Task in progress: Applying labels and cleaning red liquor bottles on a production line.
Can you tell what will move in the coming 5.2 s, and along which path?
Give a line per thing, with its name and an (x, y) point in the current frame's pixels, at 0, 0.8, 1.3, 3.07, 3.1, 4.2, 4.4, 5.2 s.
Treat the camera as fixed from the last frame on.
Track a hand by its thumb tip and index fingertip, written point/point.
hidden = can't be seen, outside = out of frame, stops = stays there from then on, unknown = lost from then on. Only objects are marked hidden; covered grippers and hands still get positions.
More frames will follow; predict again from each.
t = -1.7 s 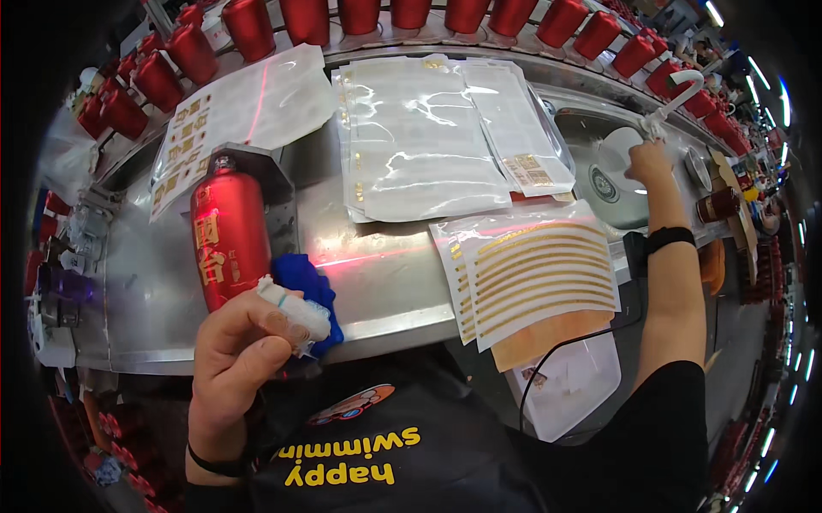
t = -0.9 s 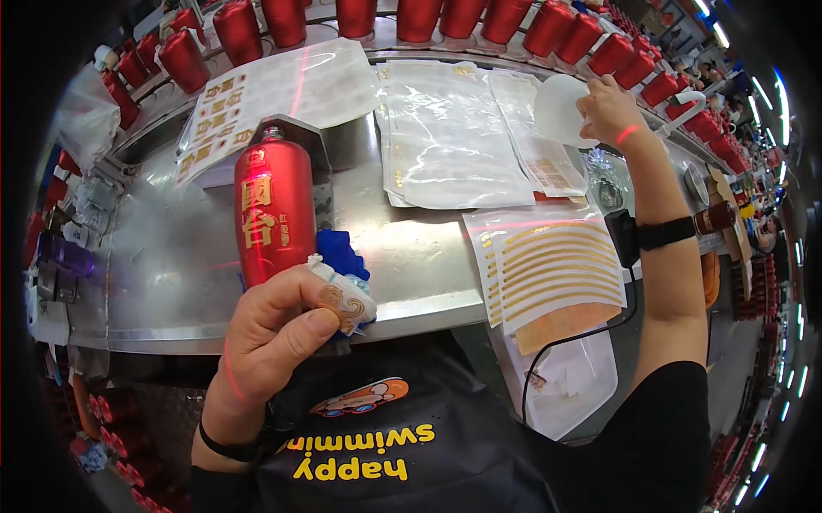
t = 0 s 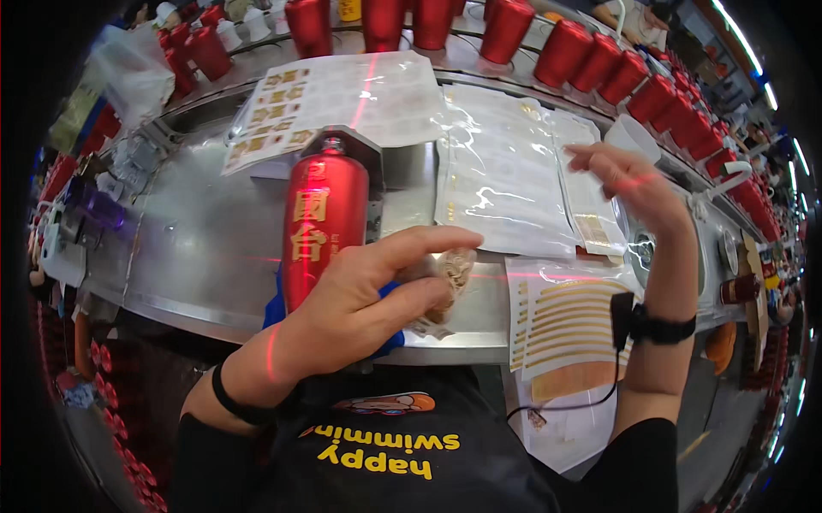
red liquor bottle with gold characters: (325, 221) (325, 221) (334, 235) (331, 234) (331, 234) (330, 235) (329, 234) (332, 222)
gold dragon label with green emblem: hidden (526, 161) (544, 168) (351, 279) (351, 279) (341, 280) (341, 280) (345, 268)
dark green scraper card: hidden hidden hidden hidden hidden (391, 264) (390, 277) (411, 298)
left hand: (437, 292)/(465, 243) (372, 282)/(381, 213) (329, 336)/(285, 244) (305, 277)/(296, 277) (304, 276)/(295, 276) (303, 274)/(294, 275) (304, 276)/(295, 277) (330, 326)/(349, 301)
right hand: (596, 164)/(571, 157) (550, 144)/(558, 153) (568, 148)/(579, 150) (423, 273)/(435, 281) (422, 274)/(435, 281) (373, 284)/(394, 222) (350, 291)/(391, 218) (389, 324)/(364, 292)

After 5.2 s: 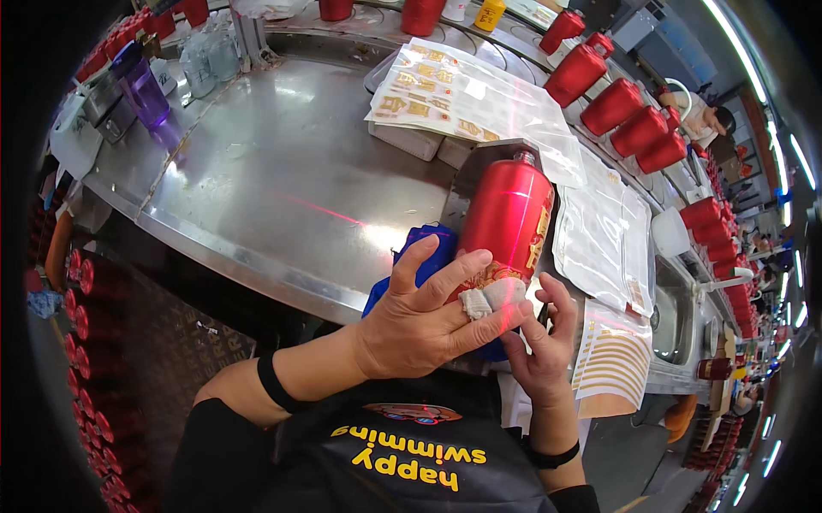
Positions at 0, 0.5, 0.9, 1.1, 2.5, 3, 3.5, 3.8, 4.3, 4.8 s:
gold dragon label with green emblem: (496, 273) (505, 281) (477, 276) (481, 278) (506, 287) (512, 287) (498, 286) (494, 283) (487, 281) (482, 278)
dark green scraper card: (545, 315) (543, 314) (540, 317) hidden (568, 260) (553, 310) (550, 299) (568, 293) (511, 297) (511, 330)
left hand: (472, 325)/(513, 307) (475, 322)/(498, 249) (464, 321)/(458, 231) (464, 322)/(457, 231) (489, 296)/(513, 242) (483, 330)/(514, 279) (469, 331)/(489, 275) (465, 324)/(489, 260) (471, 321)/(474, 251) (463, 315)/(491, 260)
right hand: (502, 333)/(510, 301) (499, 332)/(509, 294) (496, 332)/(515, 296) (543, 319)/(563, 282) (562, 275)/(551, 260) (525, 305)/(533, 297) (526, 292)/(528, 289) (569, 281)/(579, 247) (529, 282)/(521, 268) (504, 324)/(520, 305)

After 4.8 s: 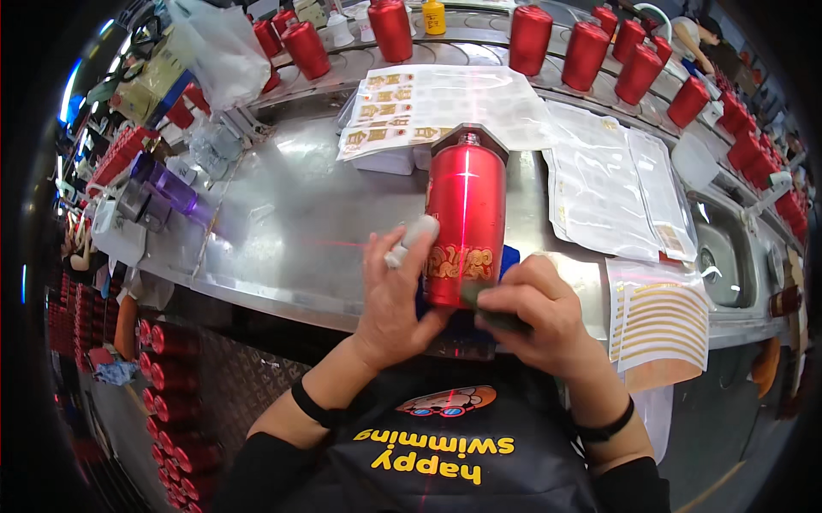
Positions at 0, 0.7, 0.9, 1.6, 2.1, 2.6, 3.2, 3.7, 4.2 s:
red liquor bottle with gold characters: (466, 221) (468, 221) (470, 223) (472, 221) (470, 224) (473, 221) (473, 222) (466, 218) (461, 204)
gold dragon label with green emblem: (459, 263) (467, 261) (470, 260) (475, 260) (476, 256) (476, 254) (473, 258) (447, 258) (464, 251)
dark green scraper card: (488, 305) (486, 287) (497, 278) (472, 337) (499, 304) (504, 261) (529, 267) hidden hidden
left hand: (458, 303)/(453, 244) (466, 301)/(427, 214) (468, 301)/(429, 217) (472, 305)/(427, 222) (472, 313)/(433, 216) (452, 304)/(427, 212) (465, 306)/(430, 233) (445, 294)/(403, 228) (440, 282)/(422, 238)
right hand: (485, 301)/(486, 278) (490, 292)/(475, 278) (508, 288)/(513, 262) (474, 327)/(456, 306) (487, 315)/(478, 288) (498, 277)/(493, 245) (527, 255)/(537, 250) (474, 293)/(477, 273) (415, 306)/(419, 293)

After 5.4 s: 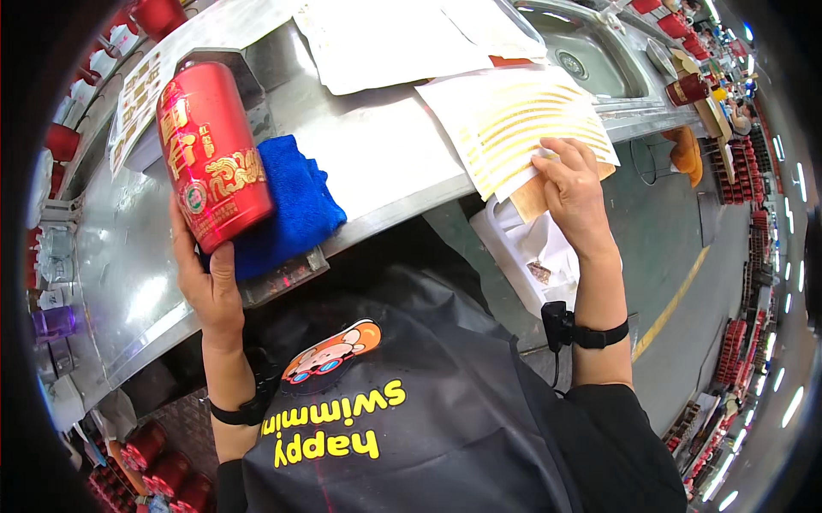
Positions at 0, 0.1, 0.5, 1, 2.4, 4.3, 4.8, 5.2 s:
thin gold strip decal: hidden hidden hidden (538, 177) (271, 214) (289, 201) (263, 216) (263, 214)
left hand: (223, 237)/(177, 194) (220, 238)/(174, 195) (225, 232)/(175, 194) (230, 229)/(170, 190) (228, 247)/(224, 245) (239, 224)/(205, 198) (207, 230)/(194, 199) (238, 264)/(223, 259)
right hand: (550, 175)/(539, 159) (559, 169)/(551, 148) (544, 185)/(543, 164) (548, 191)/(549, 187) (287, 195)/(309, 186) (298, 181)/(323, 183) (272, 212)/(311, 188) (281, 216)/(314, 186)

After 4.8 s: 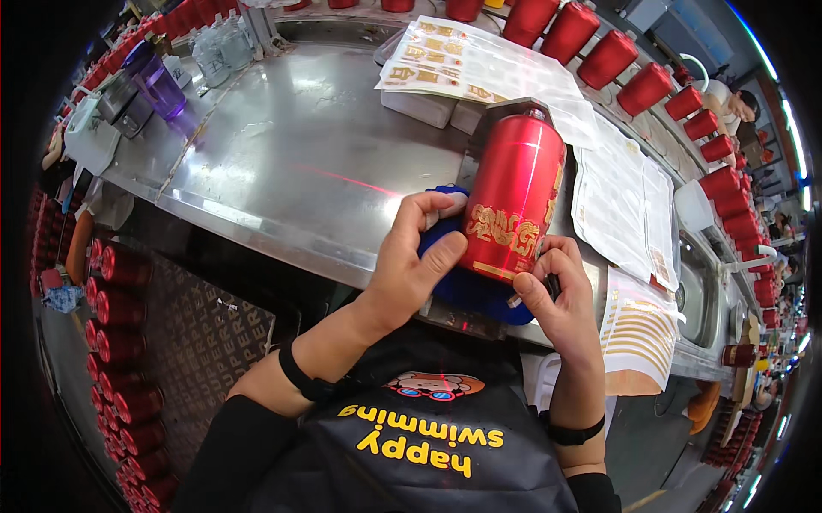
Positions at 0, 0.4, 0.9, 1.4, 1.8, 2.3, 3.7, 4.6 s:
gold dragon label with green emblem: (505, 230) (504, 228) (507, 232) (507, 234) (512, 237) (494, 231) (498, 231) (483, 224)
dark green scraper card: (551, 282) (551, 286) (574, 296) (573, 295) (573, 293) (570, 290) (569, 288) (563, 287)
thin gold strip decal: (505, 274) (510, 276) (523, 283) (522, 282) (521, 281) (519, 281) (516, 281) (504, 277)
left hand: (466, 243)/(451, 198) (459, 285)/(466, 277) (470, 308)/(487, 310) (475, 303)/(488, 304) (473, 301)/(490, 307) (465, 293)/(478, 304) (463, 294)/(486, 299) (454, 289)/(475, 291)
right hand: (513, 279)/(539, 285) (517, 287)/(540, 286) (547, 303)/(555, 305) (547, 300)/(554, 306) (547, 295)/(554, 302) (546, 292)/(552, 299) (546, 294)/(553, 297) (537, 293)/(547, 296)

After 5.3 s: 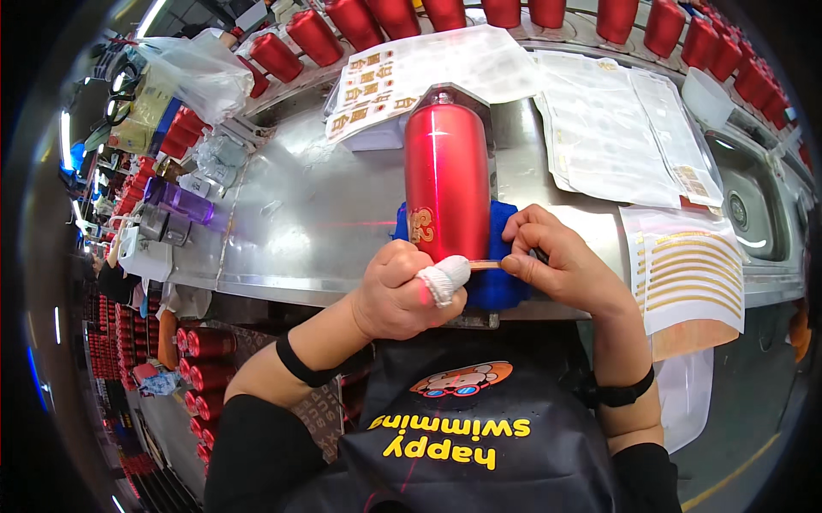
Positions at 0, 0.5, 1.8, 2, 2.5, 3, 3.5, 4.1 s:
gold dragon label with green emblem: (423, 222) (411, 228) (468, 222) stops
dark green scraper card: (538, 254) (526, 254) (515, 268) (516, 269) (515, 268) (514, 267) (513, 267) (552, 245)
left hand: (437, 291)/(451, 289) (438, 293)/(451, 290) (451, 264)/(433, 217) (457, 256)/(433, 212) (461, 256)/(435, 213) unknown
right hand: (504, 269)/(524, 264) (495, 265)/(517, 262) (488, 274)/(503, 263) (488, 274)/(503, 264) (480, 274)/(501, 264) (478, 274)/(502, 265) (479, 272)/(501, 265) (543, 240)/(541, 209)

